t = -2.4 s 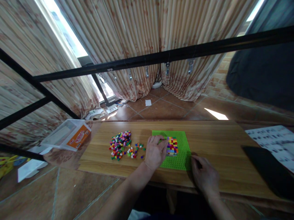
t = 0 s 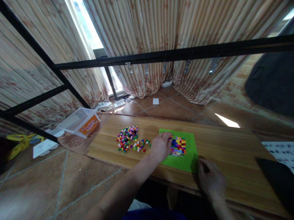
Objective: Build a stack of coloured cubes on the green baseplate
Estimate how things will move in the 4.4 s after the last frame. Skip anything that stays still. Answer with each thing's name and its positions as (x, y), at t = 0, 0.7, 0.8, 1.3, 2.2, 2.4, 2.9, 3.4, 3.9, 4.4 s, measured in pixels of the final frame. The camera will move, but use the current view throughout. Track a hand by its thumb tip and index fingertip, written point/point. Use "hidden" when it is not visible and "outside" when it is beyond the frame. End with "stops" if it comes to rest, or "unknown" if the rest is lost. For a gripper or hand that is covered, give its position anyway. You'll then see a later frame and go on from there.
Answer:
left hand: (170, 140)/(173, 138) (172, 141)/(173, 142) (172, 141)/(174, 143) (170, 146)/(174, 141) (171, 145)/(175, 141) (162, 143)/(167, 137) (148, 148)/(150, 147) (153, 145)/(155, 145) (168, 141)/(171, 139) (169, 141)/(170, 142)

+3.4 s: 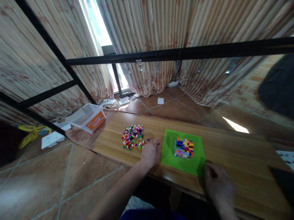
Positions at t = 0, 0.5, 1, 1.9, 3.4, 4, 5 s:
left hand: (158, 145)/(161, 146) (175, 143)/(177, 140) (176, 142)/(177, 144) (177, 139)/(176, 139) (179, 134)/(180, 137) (171, 138)/(174, 138) (150, 141)/(151, 140)

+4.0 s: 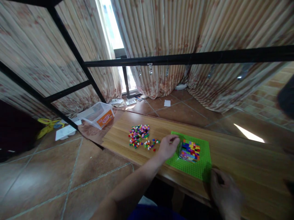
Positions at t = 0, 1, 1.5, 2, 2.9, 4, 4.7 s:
small blue brick: hidden hidden hidden (155, 182) (145, 159) hidden hidden
left hand: (177, 140)/(180, 140) (156, 141)/(157, 140) (176, 183)/(172, 180) (156, 179)/(154, 177) (147, 161)/(147, 159) (196, 149)/(198, 151) (195, 149)/(196, 150)

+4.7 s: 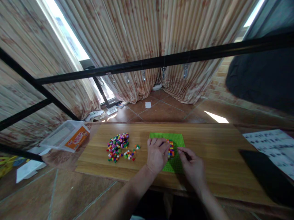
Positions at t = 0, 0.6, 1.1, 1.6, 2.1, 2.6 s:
left hand: (169, 147)/(171, 147) (169, 149)/(172, 148) (167, 149)/(171, 145) (138, 159)/(141, 152) (134, 162)/(136, 161) (137, 159)/(140, 160)
right hand: (179, 150)/(177, 149) (171, 142)/(171, 141) (172, 143)/(172, 142) (192, 152)/(192, 151) (193, 156)/(193, 153) (192, 155)/(192, 153)

